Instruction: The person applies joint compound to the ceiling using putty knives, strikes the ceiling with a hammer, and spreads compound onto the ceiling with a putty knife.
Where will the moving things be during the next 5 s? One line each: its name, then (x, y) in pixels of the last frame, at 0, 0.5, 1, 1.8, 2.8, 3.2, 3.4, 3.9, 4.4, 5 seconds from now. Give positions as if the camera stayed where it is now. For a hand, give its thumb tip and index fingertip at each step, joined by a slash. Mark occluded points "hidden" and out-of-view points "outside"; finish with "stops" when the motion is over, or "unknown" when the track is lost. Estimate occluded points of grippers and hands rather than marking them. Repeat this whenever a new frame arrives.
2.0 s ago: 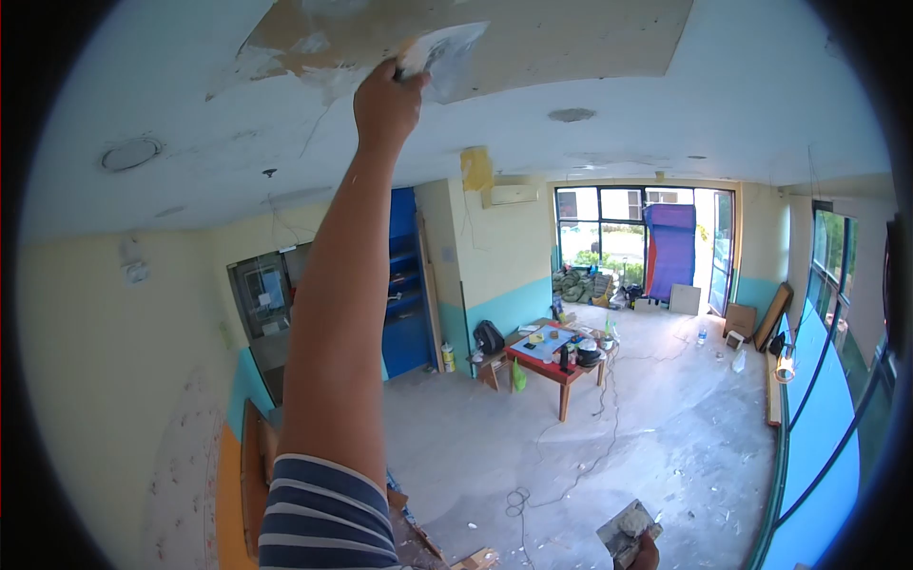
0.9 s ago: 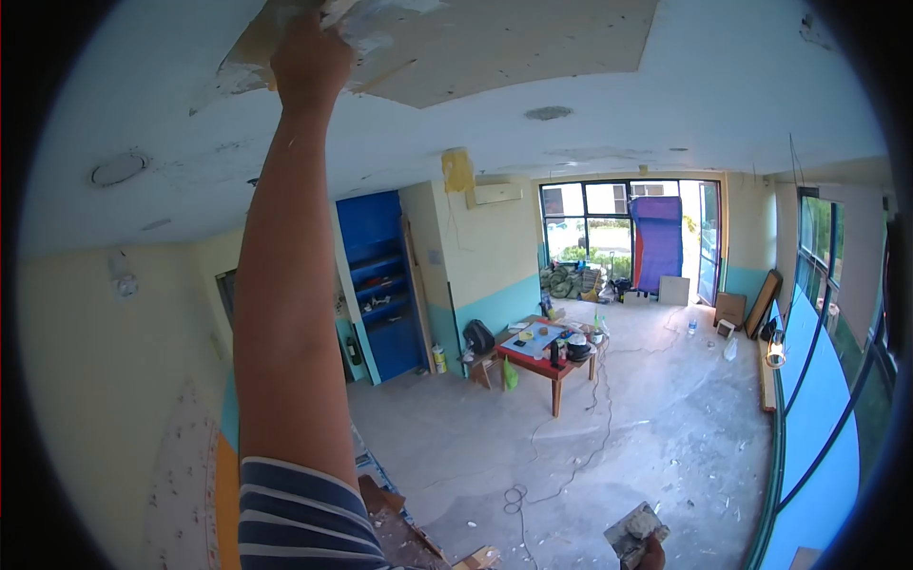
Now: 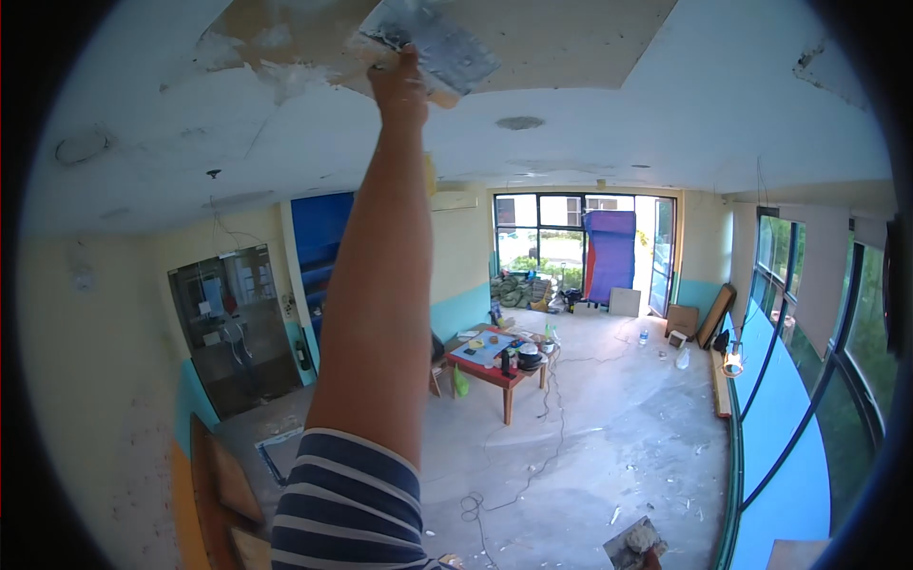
wide putty knife with wooden handle: (431, 51) (499, 32) (469, 32) (514, 518) (421, 497) (453, 493) (462, 486) (471, 482) (468, 463) (457, 466)
wide putty knife loaded with compound: (635, 544) (652, 562) (643, 560) (552, 527) (518, 489) (533, 488) (538, 486) (536, 495) (513, 495) (512, 493)
left hand: (408, 44)/(392, 51) (483, 34)/(498, 44) (449, 35)/(461, 44) (521, 496)/(516, 507) (412, 502)/(400, 490) (427, 511)/(439, 496) (437, 503)/(451, 489) (451, 499)/(468, 484) (443, 486)/(451, 471) (444, 483)/(442, 474)
right hand: (652, 550)/(640, 543) (658, 569)/(652, 564) outside/(644, 564) (571, 520)/(558, 519) (539, 483)/(526, 475) (553, 484)/(548, 475) (560, 482)/(554, 473) (555, 488)/(549, 481) (542, 482)/(524, 479) (542, 481)/(519, 477)

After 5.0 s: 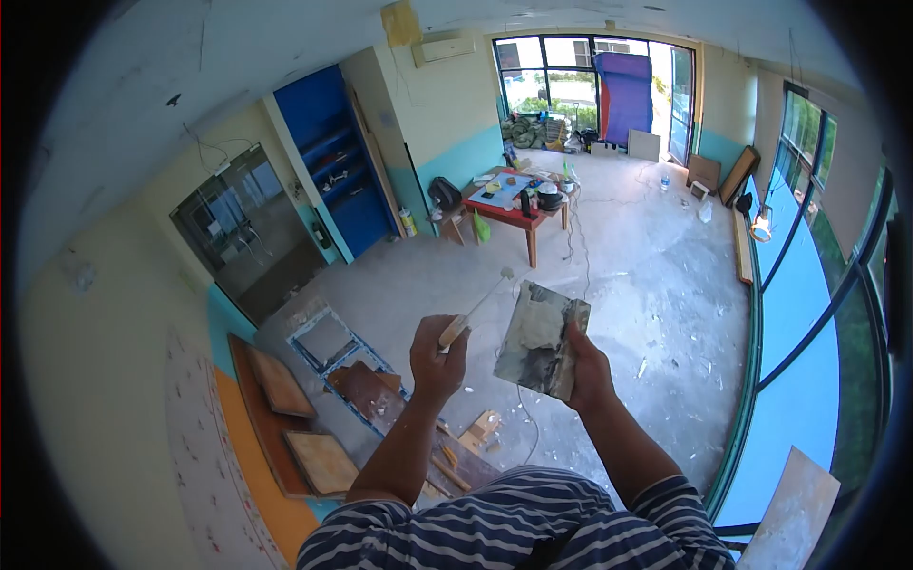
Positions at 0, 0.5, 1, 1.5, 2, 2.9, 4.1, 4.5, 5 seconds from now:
wide putty knife with wooden handle: (475, 309) (442, 312) hidden hidden hidden hidden hidden hidden hidden
wide putty knife loaded with compound: (542, 339) (539, 342) (517, 340) (509, 342) (503, 347) (525, 346) (563, 353) (568, 356) (574, 359)
left hand: (462, 332)/(458, 321) (446, 310)/(435, 304) unknown
right hand: (575, 323)/(548, 319) (570, 326)/(541, 323) (550, 314)/(515, 315) (539, 317)/(508, 320) (532, 320)/(501, 323) (551, 333)/(525, 328) (589, 344)/(567, 334) (596, 347)/(575, 336) (600, 352)/(583, 347)

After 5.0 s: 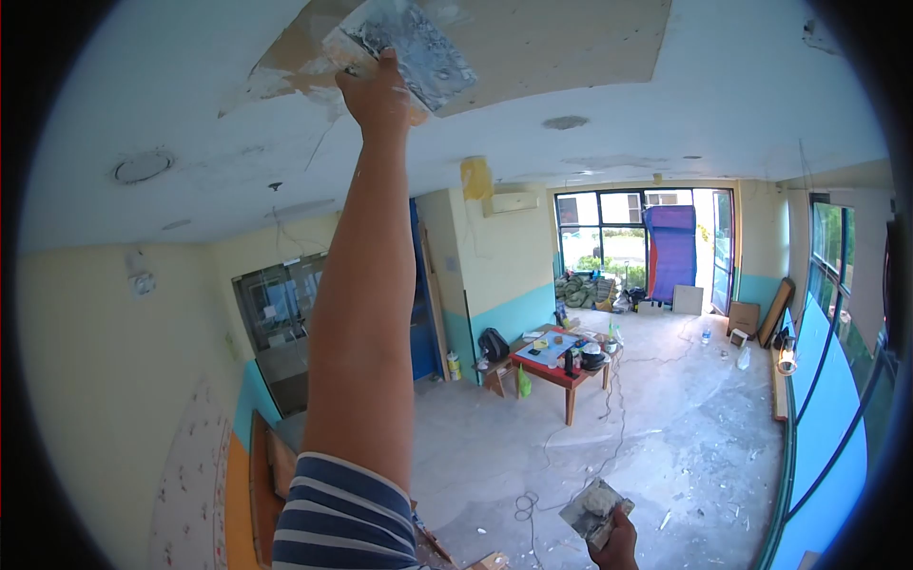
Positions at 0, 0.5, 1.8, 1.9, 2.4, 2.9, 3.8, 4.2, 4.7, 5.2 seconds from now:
wide putty knife with wooden handle: (405, 57) (383, 51) (346, 24) (342, 21) (359, 45) (442, 52) (462, 39) (464, 41) (461, 47) (431, 41)
wide putty knife loaded with compound: (596, 513) (606, 515) (613, 520) (613, 520) (611, 519) (612, 523) (625, 527) (630, 530) stops
left hand: (389, 49)/(360, 61) (373, 44)/(335, 59) (356, 19)/(315, 23) (348, 15)/(306, 23) (362, 34)/(314, 37) (414, 30)/(392, 36) (423, 16)/(419, 28) (427, 14)/(420, 28) (426, 30)/(409, 48) (406, 26)/(377, 49)
right hand: (619, 508)/(605, 504) (628, 511)/(615, 506) (634, 516)/(622, 512) (634, 516)/(622, 512) (631, 517)/(620, 513) (634, 520)/(621, 516) (644, 527)/(633, 521) (650, 528)/(639, 521) stops

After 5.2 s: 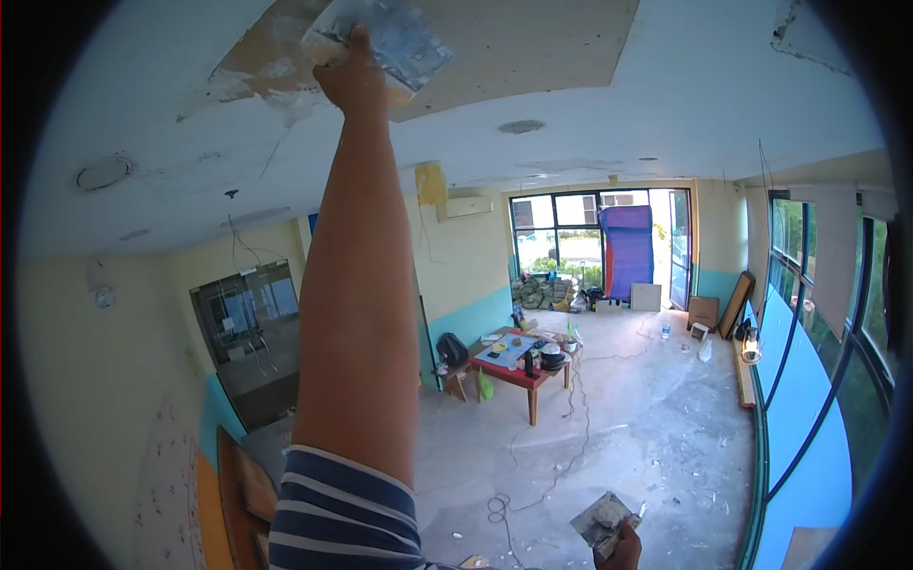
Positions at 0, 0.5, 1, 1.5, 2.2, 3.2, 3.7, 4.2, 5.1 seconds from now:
wide putty knife with wooden handle: (382, 46) (309, 18) (254, 29) (492, 483) (443, 442) (235, 7) (428, 410) (551, 511) (566, 500)
wide putty knife loaded with compound: (605, 524) (606, 522) (590, 521) (557, 513) (579, 504) (572, 526) (593, 499) (607, 496) (617, 496)
left hand: (359, 32)/(331, 54) (327, 15)/(272, 13) (271, 26)/(206, 46) (499, 456)/(488, 458) (428, 441)/(413, 425) outside (414, 435)/(388, 414) (524, 532)/(539, 515) (539, 516)/(554, 499)
right hand: (625, 522)/(612, 517) (624, 520)/(611, 516) (611, 517)/(598, 513) (582, 504)/(564, 500) (598, 494)/(581, 489) (590, 518)/(576, 516) (616, 490)/(598, 488) (631, 490)/(623, 483) (629, 503)/(629, 492)

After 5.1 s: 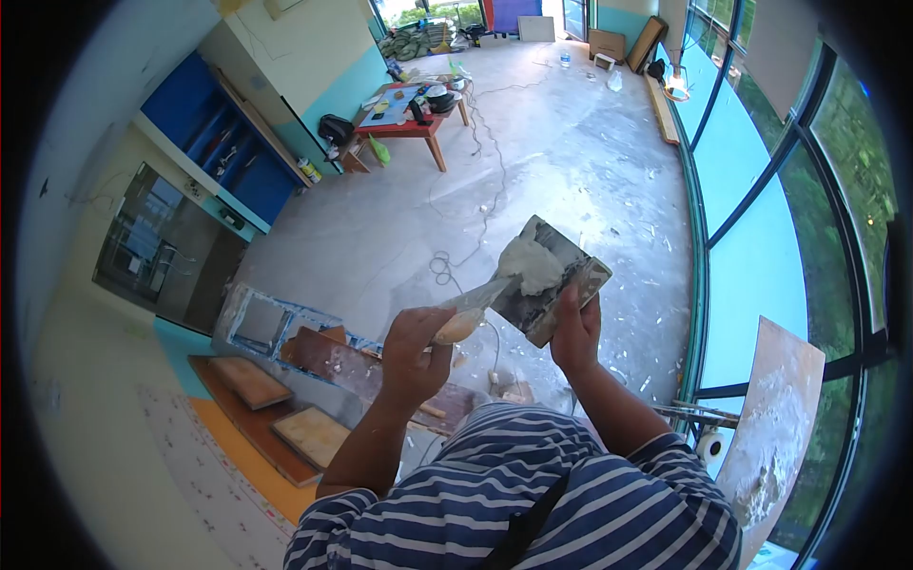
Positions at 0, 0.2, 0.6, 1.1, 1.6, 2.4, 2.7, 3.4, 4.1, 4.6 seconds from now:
wide putty knife with wooden handle: (472, 306) (468, 299) (456, 296) (457, 317) (437, 275) (448, 319) (458, 282) (458, 303) (469, 298) (369, 299)
wide putty knife loaded with compound: (548, 279) (548, 278) (548, 279) (546, 274) (506, 304) (516, 305) (557, 294) (566, 291) (533, 299) (475, 299)
left hand: (443, 338)/(453, 311) (437, 329)/(449, 301) (426, 320)/(445, 298) (459, 347)/(470, 335) (442, 303)/(443, 290) (453, 292)/(454, 290) (448, 290)/(444, 277) (451, 332)/(465, 323) (463, 328)/(456, 312) (378, 320)/(361, 314)
right hand: (569, 291)/(564, 269) (568, 292)/(565, 271) (575, 289)/(565, 268) (576, 275)/(567, 258) (525, 294)/(523, 286) (548, 285)/(526, 289) (592, 288)/(574, 281) (599, 291)/(590, 277) (569, 283)/(541, 282) (514, 265)/(478, 272)

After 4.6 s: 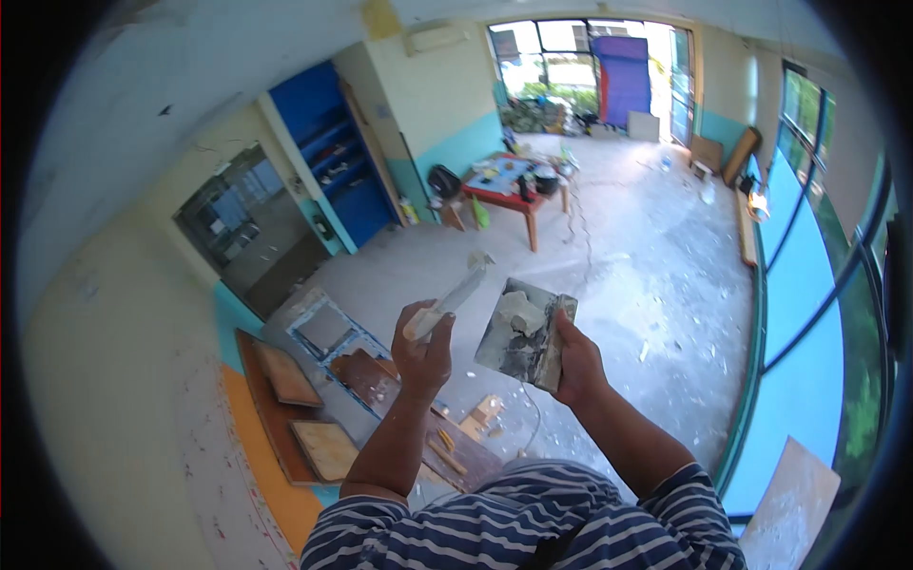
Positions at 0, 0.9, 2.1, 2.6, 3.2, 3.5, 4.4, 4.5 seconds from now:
wide putty knife loaded with compound: (525, 333) (382, 303) (487, 378) (519, 381) (567, 380) (575, 386) (554, 385) (556, 379)
right hand: (563, 314)/(534, 314) (413, 261)/(385, 265) (514, 355)/(487, 356) (544, 364)/(521, 361) (595, 374)/(577, 371) (602, 375)/(586, 370) (580, 371)/(563, 367) (583, 366)/(562, 360)

